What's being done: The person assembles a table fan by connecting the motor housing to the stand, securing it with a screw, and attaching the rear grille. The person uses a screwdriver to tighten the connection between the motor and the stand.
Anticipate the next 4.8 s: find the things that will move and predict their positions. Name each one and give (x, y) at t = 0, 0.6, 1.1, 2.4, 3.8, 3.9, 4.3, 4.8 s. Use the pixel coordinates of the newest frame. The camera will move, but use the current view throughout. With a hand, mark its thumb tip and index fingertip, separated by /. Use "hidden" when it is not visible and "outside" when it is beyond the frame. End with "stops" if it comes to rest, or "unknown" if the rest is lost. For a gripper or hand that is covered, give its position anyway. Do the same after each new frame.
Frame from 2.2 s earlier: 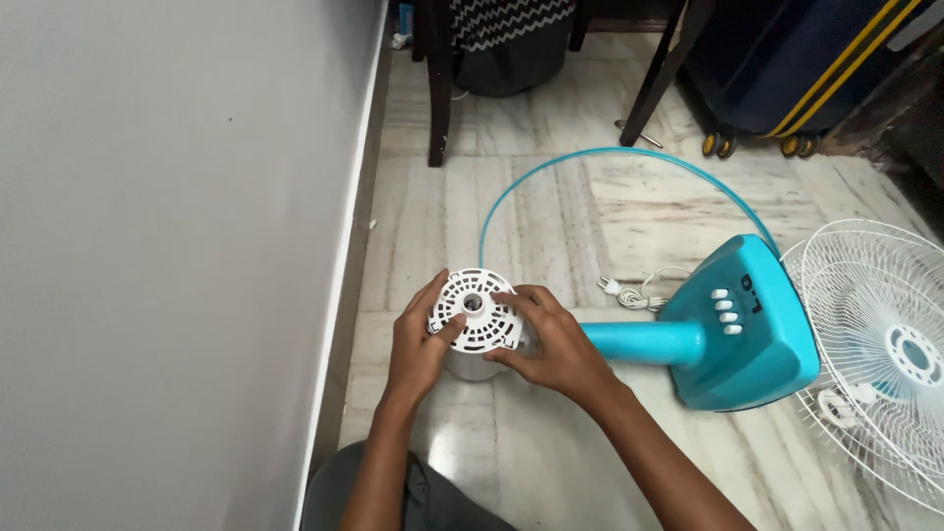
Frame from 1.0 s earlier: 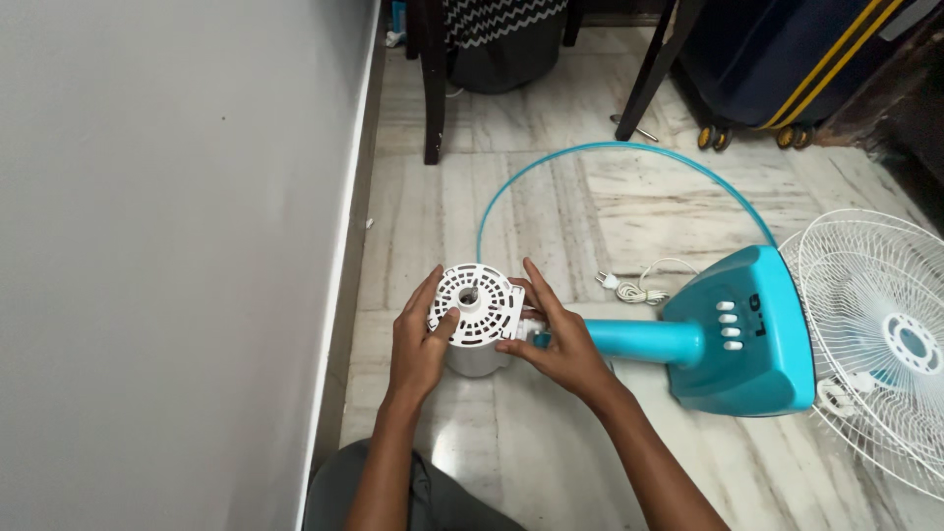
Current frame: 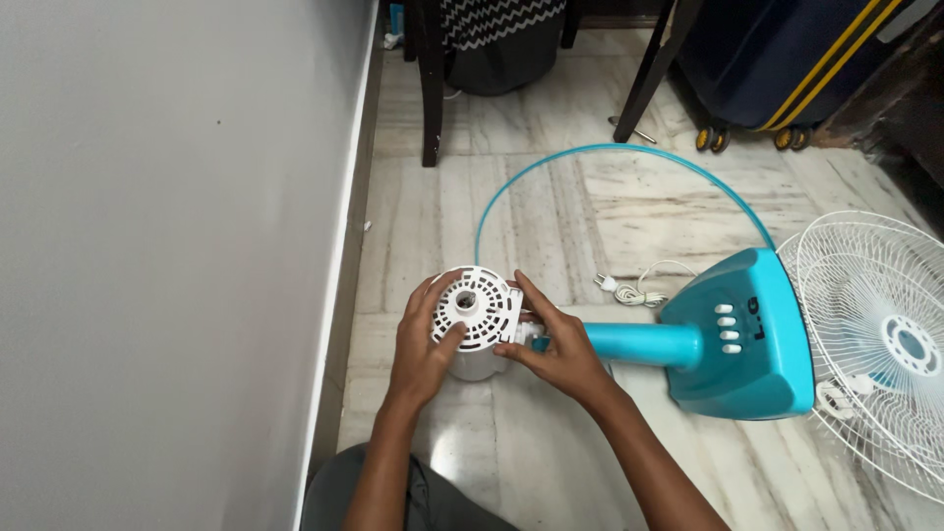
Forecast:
left hand: (463, 324)/(458, 270) (478, 291)/(466, 272) stops
right hand: (497, 355)/(519, 271) (500, 353)/(519, 264) (500, 357)/(518, 273) (495, 357)/(508, 283) (490, 353)/(494, 318) (489, 352)/(493, 319) (489, 354)/(494, 321) (495, 327)/(499, 309)

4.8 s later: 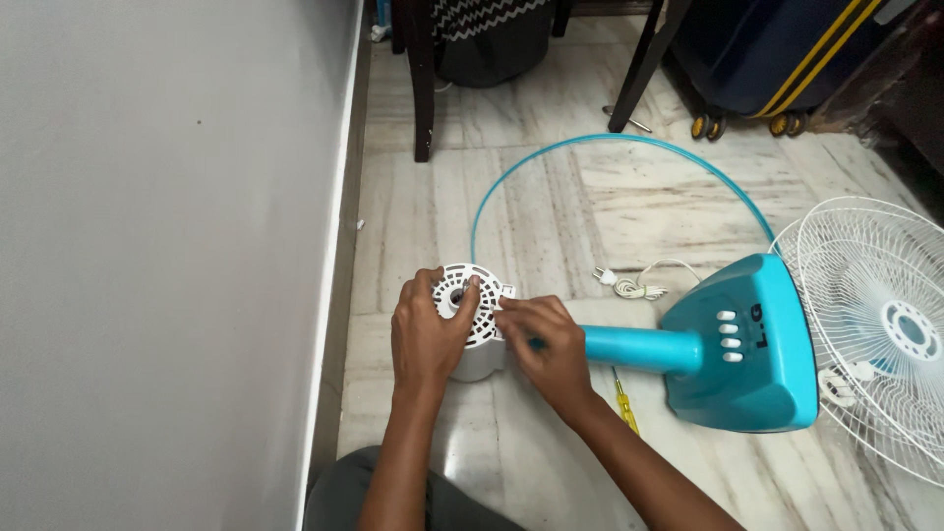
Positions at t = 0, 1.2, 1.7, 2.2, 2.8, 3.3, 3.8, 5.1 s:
left hand: (475, 282)/(441, 277) (476, 280)/(447, 280) (480, 301)/(444, 275) (459, 273)/(442, 265) (452, 275)/(441, 278) (449, 274)/(447, 282) (448, 272)/(448, 283) (443, 306)/(424, 311)
right hand: (494, 323)/(497, 305) (506, 300)/(495, 297) (510, 299)/(499, 295) (509, 300)/(498, 298) (510, 300)/(498, 299) (467, 274)/(464, 273) stops

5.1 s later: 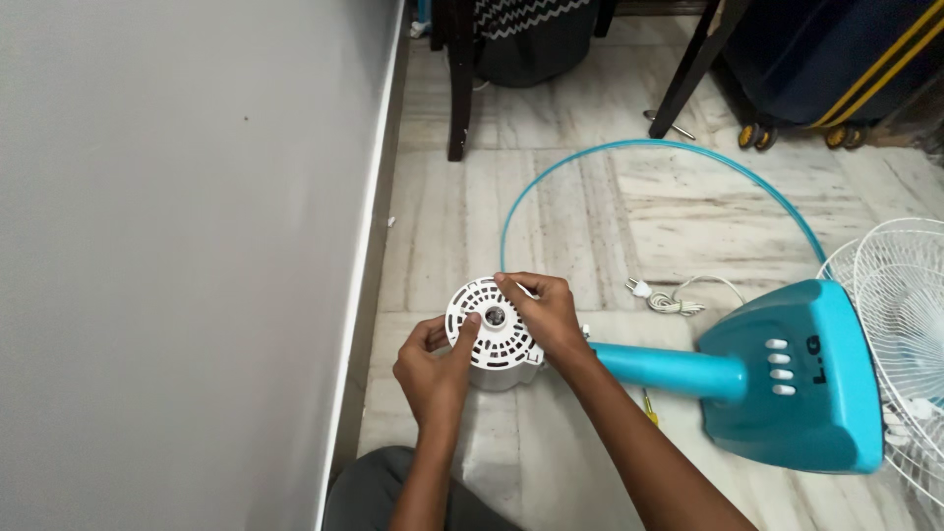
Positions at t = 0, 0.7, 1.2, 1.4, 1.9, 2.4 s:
teal table fan stand: (761, 376) (764, 370) (760, 371) (760, 367) (757, 372) (754, 350)
left hand: (474, 317)/(453, 320) (464, 322)/(453, 325) (486, 338)/(484, 367) (486, 336)/(485, 361) (476, 306)/(466, 287) (471, 299)/(465, 288)

